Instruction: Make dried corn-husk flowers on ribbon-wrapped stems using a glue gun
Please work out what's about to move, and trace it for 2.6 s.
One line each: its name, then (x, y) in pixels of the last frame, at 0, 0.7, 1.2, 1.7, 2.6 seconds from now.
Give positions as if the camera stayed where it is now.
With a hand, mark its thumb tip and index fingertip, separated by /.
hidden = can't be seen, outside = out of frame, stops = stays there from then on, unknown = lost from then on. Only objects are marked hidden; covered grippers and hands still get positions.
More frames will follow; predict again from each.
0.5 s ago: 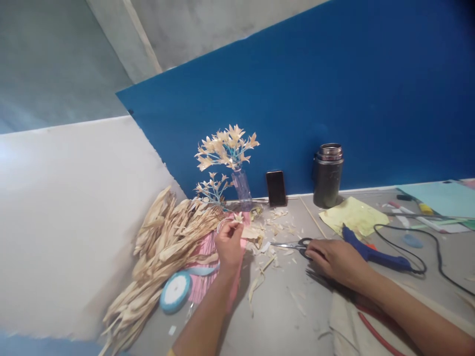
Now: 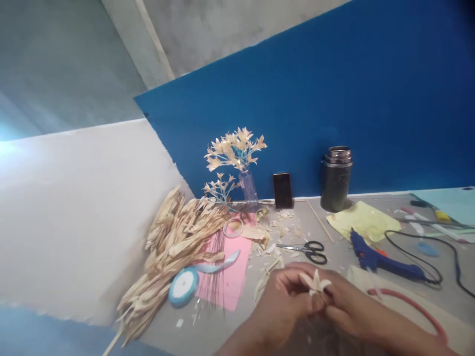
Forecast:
small corn-husk flower: (315, 285) (265, 242) (268, 238) (255, 257) hidden
left hand: (324, 295)/(320, 293) (275, 249)/(271, 259) (273, 243)/(266, 250) (255, 261)/(253, 266) (223, 261)/(229, 261)
right hand: (305, 300)/(284, 268) (314, 251)/(308, 254) (313, 256)/(315, 263) (325, 243)/(322, 247) (325, 261)/(323, 261)

